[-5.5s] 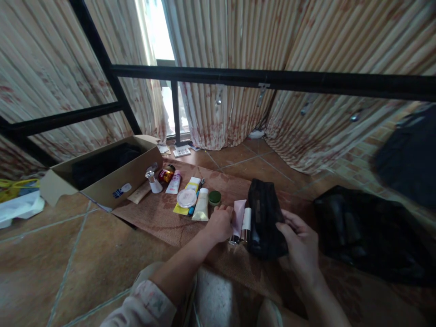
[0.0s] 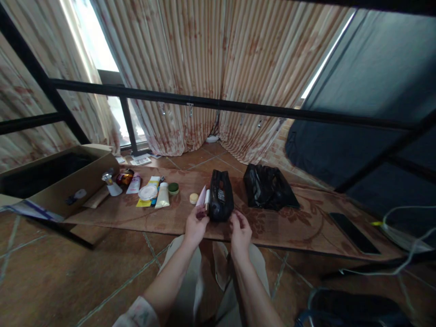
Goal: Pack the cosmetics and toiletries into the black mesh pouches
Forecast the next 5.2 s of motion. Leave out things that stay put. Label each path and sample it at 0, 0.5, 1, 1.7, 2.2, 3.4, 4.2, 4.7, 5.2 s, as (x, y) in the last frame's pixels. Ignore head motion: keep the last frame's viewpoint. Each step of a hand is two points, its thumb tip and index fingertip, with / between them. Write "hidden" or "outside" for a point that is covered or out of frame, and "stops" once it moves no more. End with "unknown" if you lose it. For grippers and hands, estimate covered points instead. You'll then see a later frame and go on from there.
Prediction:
left hand: (208, 217)/(206, 207) (222, 216)/(214, 204) (216, 214)/(215, 212) (202, 214)/(200, 205) (201, 210)/(198, 206) (201, 209)/(205, 211) (205, 207)/(207, 211) (202, 209)/(207, 212) (202, 209)/(207, 212)
right hand: (234, 215)/(234, 212) (230, 203)/(235, 196) (232, 203)/(243, 197) (224, 206)/(231, 198) stops

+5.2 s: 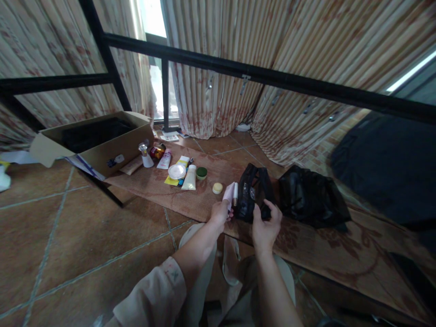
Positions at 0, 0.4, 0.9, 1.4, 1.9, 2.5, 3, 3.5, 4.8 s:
pale pink tube with silver cap: (229, 195) (229, 195) (229, 195) (230, 195) (230, 196) (230, 197) (231, 191) (229, 203) (229, 219)
left hand: (229, 201)/(233, 206) (236, 202)/(235, 207) (234, 202)/(235, 207) (234, 201)/(235, 207) (229, 197)/(235, 206) (233, 199)/(233, 206) (237, 206)/(232, 203) (232, 196)/(234, 200) (232, 192)/(235, 205)

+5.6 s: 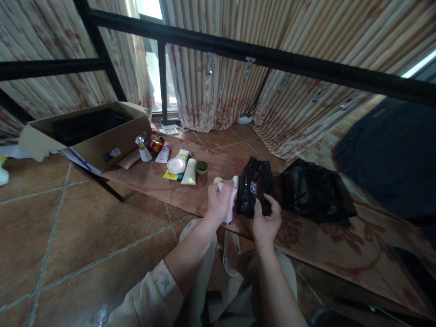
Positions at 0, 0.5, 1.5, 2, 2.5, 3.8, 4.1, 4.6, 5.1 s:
pale pink tube with silver cap: (228, 202) (233, 191) (232, 187) stops
left hand: (232, 180)/(233, 197) (240, 191)/(234, 196) (234, 196)/(236, 187) (237, 198)/(229, 184) (234, 196)/(233, 188) (236, 188)/(231, 190) (234, 188)/(231, 192) (234, 187)/(231, 192) (234, 186)/(230, 184)

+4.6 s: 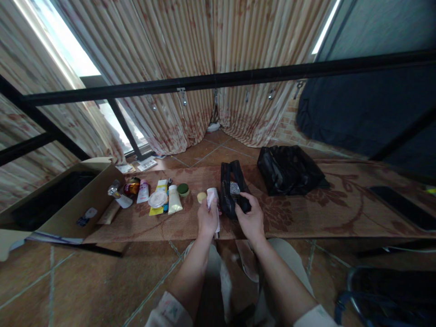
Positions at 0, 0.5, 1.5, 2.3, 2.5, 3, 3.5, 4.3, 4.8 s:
pale pink tube with silver cap: (213, 202) (212, 201) (211, 196) stops
left hand: (216, 199)/(216, 203) (214, 198)/(212, 196) (216, 204)/(213, 200) (216, 213)/(215, 208) (217, 209)/(215, 204) (217, 207)/(216, 204) (210, 199)/(211, 201) stops

